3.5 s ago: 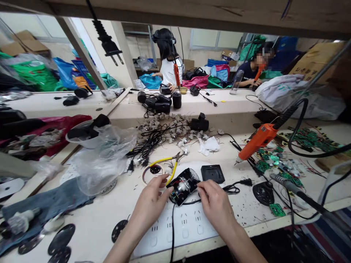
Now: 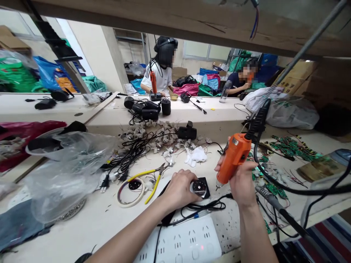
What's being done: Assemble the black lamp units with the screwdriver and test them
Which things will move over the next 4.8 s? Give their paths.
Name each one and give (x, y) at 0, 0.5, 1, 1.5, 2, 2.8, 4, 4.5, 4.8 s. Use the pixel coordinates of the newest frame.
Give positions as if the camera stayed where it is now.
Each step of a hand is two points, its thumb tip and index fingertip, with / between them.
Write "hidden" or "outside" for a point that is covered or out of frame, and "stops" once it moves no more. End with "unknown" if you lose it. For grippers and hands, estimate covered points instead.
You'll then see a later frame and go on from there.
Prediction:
lamp module with black disc: (199, 188) (193, 182) (191, 183) (192, 186) (189, 189) (182, 192) (190, 188) stops
orange electric screwdriver: (233, 158) (237, 164) (236, 166) (235, 166) (244, 156) stops
left hand: (202, 201)/(198, 184) (197, 192)/(191, 173) (192, 195)/(189, 172) (192, 197)/(191, 173) (190, 201)/(195, 177) (181, 212)/(197, 181) (198, 197)/(190, 174) (195, 197)/(190, 174) (194, 199)/(191, 175)
right hand: (249, 162)/(223, 155) (249, 164)/(229, 161) (242, 166)/(225, 161) (239, 164)/(224, 162) (204, 202)/(199, 197) (195, 210)/(185, 208) (205, 194)/(199, 196) (207, 194)/(201, 196) (208, 196)/(200, 197)

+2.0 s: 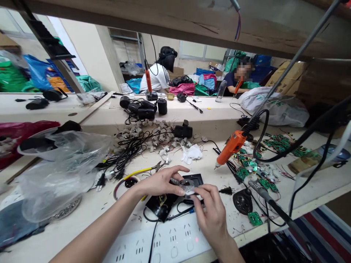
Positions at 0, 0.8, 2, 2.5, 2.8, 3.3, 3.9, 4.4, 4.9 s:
lamp module with black disc: (185, 186) (178, 189) (186, 185) (187, 184) (188, 184) (188, 181) (194, 187) stops
orange electric screwdriver: (231, 148) (231, 148) (231, 148) (231, 148) (231, 148) (231, 148) (236, 146) (243, 168) (231, 166)
left hand: (185, 195)/(190, 173) (176, 206)/(192, 177) (193, 192)/(185, 171) (190, 192)/(185, 171) (189, 195)/(186, 172) (191, 194)/(185, 167) (197, 199)/(193, 174) (198, 199)/(194, 180) (200, 199)/(193, 185)
right hand: (198, 197)/(194, 192) (189, 205)/(180, 202) (200, 189)/(194, 192) (201, 189)/(195, 191) (202, 191)/(195, 191) (208, 189)/(201, 188) (221, 146)/(229, 139) (277, 174)/(220, 150) (270, 176)/(210, 159)

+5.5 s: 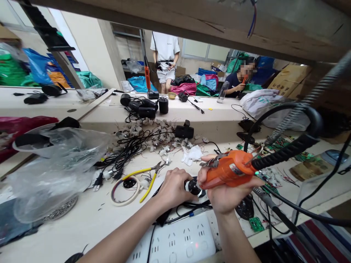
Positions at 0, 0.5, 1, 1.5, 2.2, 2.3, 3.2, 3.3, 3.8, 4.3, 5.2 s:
lamp module with black disc: (194, 187) (193, 187) (194, 187) (194, 186) (190, 181) (189, 181) (187, 183) (187, 183) (188, 182) (192, 182) (195, 186)
orange electric screwdriver: (228, 169) (214, 161) (218, 162) (209, 159) (235, 157) (236, 156) (238, 151) (238, 151) (238, 151) (238, 151) (233, 166)
left hand: (198, 202)/(191, 188) (198, 200)/(192, 185) (200, 200)/(192, 187) (198, 200)/(192, 186) (191, 185)/(184, 186) (189, 184)/(183, 186) (189, 189)/(182, 188) (189, 188)/(182, 188) (189, 189)/(183, 186) (197, 194)/(189, 184) (198, 200)/(192, 184)
right hand: (272, 176)/(204, 161) (244, 159)/(199, 157) (249, 160)/(200, 157) (235, 160)/(191, 157) (254, 159)/(226, 156) unknown

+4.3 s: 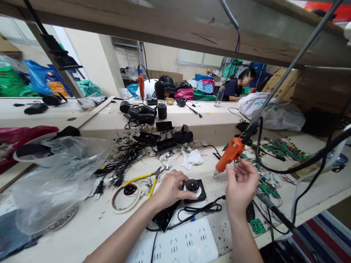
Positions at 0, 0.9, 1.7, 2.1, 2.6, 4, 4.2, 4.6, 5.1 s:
orange electric screwdriver: (230, 154) (228, 168) (216, 166) (209, 164) (213, 163) (217, 161) (213, 164) (214, 167) (211, 157)
right hand: (225, 165)/(236, 160) (261, 170)/(206, 157) (230, 163)/(201, 158) (225, 160)/(197, 160) (231, 160)/(199, 157) (240, 159)/(197, 159) (232, 162)/(196, 160) (229, 165)/(205, 160) (231, 151)/(197, 156)

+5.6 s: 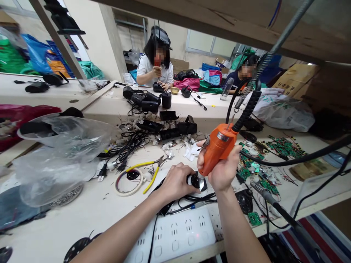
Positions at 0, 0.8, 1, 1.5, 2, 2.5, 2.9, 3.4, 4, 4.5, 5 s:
black lamp housing: (164, 207) (164, 207) (164, 207) (164, 207) (164, 207) (164, 207) (164, 207) (164, 207) (164, 207) (164, 207) (160, 199)
orange electric screwdriver: (217, 149) (214, 146) (215, 148) (226, 149) (226, 159) (224, 156) (226, 157) (225, 156) (234, 151) stops
left hand: (201, 193)/(196, 177) (201, 193)/(196, 177) (200, 194)/(195, 177) (200, 194)/(195, 177) (199, 191)/(195, 179) (200, 192)/(197, 178) (201, 193)/(195, 180) (201, 193)/(196, 179) (199, 183)/(190, 175) (180, 175)/(179, 169) (159, 202)/(156, 182)
right hand: (242, 145)/(201, 147) (237, 142)/(201, 144) (239, 145)/(202, 146) (251, 147)/(212, 145) (252, 165)/(207, 154) (250, 159)/(208, 151) (253, 159)/(206, 152) (257, 159)/(209, 151) (226, 167)/(227, 162) (200, 185)/(196, 188) (200, 187)/(200, 188)

